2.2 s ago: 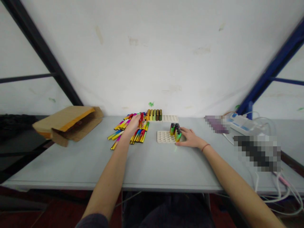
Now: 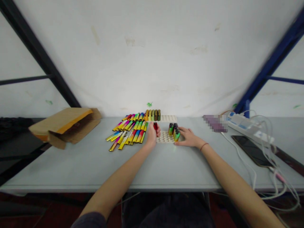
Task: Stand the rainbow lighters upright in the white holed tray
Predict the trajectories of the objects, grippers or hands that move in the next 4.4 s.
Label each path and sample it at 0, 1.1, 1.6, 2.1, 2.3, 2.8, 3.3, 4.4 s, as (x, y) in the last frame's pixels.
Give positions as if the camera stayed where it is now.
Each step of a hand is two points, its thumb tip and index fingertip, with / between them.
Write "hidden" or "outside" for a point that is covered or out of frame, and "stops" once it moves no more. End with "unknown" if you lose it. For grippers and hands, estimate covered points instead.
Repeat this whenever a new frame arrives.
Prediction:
red and gold rainbow lighter: (155, 127) (171, 131) stops
red and gold rainbow lighter: hidden hidden hidden hidden (142, 132) (142, 122) (146, 119) (152, 127)
left hand: (154, 120)/(158, 127) (170, 131)/(170, 129) (168, 130)/(171, 126) (144, 133)/(138, 133) (144, 136)/(139, 135) (145, 121)/(145, 125) (150, 115)/(150, 120) (150, 120)/(152, 129)

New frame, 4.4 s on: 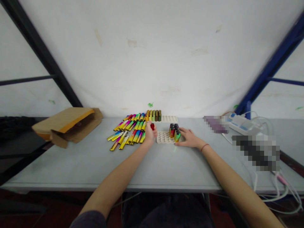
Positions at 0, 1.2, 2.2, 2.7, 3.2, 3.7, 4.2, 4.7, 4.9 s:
red and gold rainbow lighter: (153, 127) (154, 128) (173, 133) stops
green and gold rainbow lighter: hidden hidden hidden hidden hidden hidden (151, 130) (155, 125) (157, 129)
left hand: (150, 120)/(153, 129) (152, 120)/(154, 129) (174, 133)/(174, 131) (174, 135)/(175, 131) (172, 134)/(173, 129) (147, 136)/(144, 132) (152, 132)/(150, 134) (158, 125)/(157, 126) (160, 122)/(159, 126)

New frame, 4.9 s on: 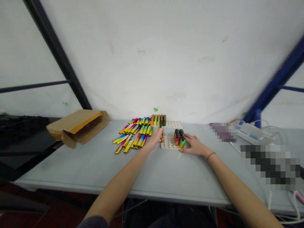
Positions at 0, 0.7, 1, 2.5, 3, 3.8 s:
green and gold rainbow lighter: (161, 134) (161, 132) (160, 133) (178, 142) stops
left hand: (165, 127)/(164, 131) (159, 127)/(161, 134) (158, 126)/(161, 133) (179, 141)/(178, 138) (152, 126)/(151, 126) (158, 124)/(155, 124)

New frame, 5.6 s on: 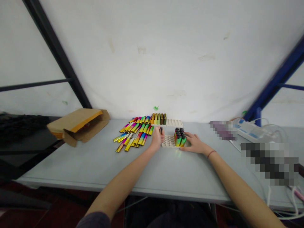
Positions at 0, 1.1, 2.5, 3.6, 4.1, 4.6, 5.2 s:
green and gold rainbow lighter: hidden (149, 130) hidden (158, 129) (168, 130) (172, 133) (172, 134)

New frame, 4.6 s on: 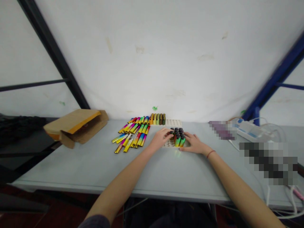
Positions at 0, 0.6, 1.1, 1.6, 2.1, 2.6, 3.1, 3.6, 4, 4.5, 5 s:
green and gold rainbow lighter: hidden hidden (143, 126) (147, 122) (152, 125) (159, 129) (157, 131) (156, 131) (160, 126) (171, 134) (172, 136)
left hand: (173, 135)/(173, 132) (156, 126)/(156, 123) (146, 128)/(142, 127) (150, 123)/(150, 123) unknown

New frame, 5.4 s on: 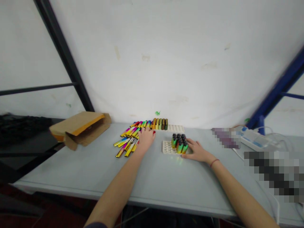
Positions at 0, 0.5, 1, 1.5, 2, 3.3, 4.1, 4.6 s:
red and gold rainbow lighter: (153, 133) (158, 131) (157, 133) hidden hidden (174, 144) stops
green and gold rainbow lighter: hidden hidden hidden hidden hidden (148, 135) (155, 135) (165, 137)
left hand: (155, 133)/(155, 133) (158, 133)/(159, 132) (157, 125)/(158, 134) unknown

